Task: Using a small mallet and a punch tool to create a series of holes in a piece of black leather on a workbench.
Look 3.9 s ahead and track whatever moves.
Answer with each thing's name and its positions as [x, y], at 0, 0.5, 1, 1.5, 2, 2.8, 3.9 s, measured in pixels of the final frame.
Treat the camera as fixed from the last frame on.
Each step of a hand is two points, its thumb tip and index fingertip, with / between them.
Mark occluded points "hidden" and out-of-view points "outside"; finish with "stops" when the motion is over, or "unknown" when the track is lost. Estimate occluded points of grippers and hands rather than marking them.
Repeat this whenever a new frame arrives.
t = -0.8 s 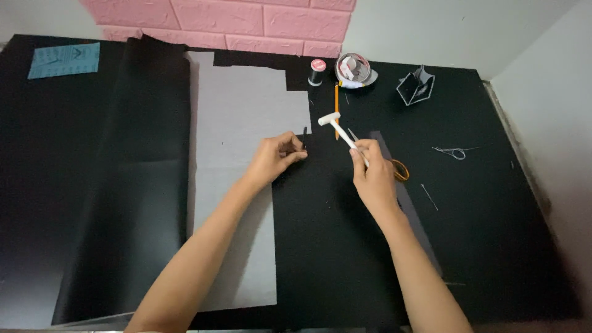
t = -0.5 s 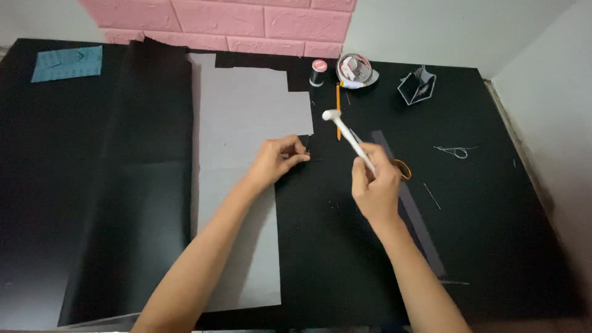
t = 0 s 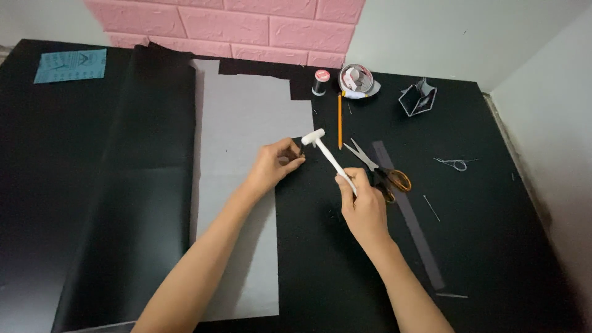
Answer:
small white mallet: [331, 159] [327, 164] [328, 159] [330, 157] [331, 158] [326, 161] [310, 153]
left hand: [303, 160]/[299, 156] [305, 164]/[298, 159] [304, 162]/[299, 157] [303, 161]/[299, 157] [304, 161]/[300, 156] [303, 161]/[299, 156] [286, 169]/[289, 162]
right hand: [337, 180]/[340, 179] [334, 182]/[335, 178] [339, 181]/[339, 178] [343, 179]/[339, 176] [343, 179]/[340, 177] [335, 179]/[337, 176] [311, 158]/[310, 153]

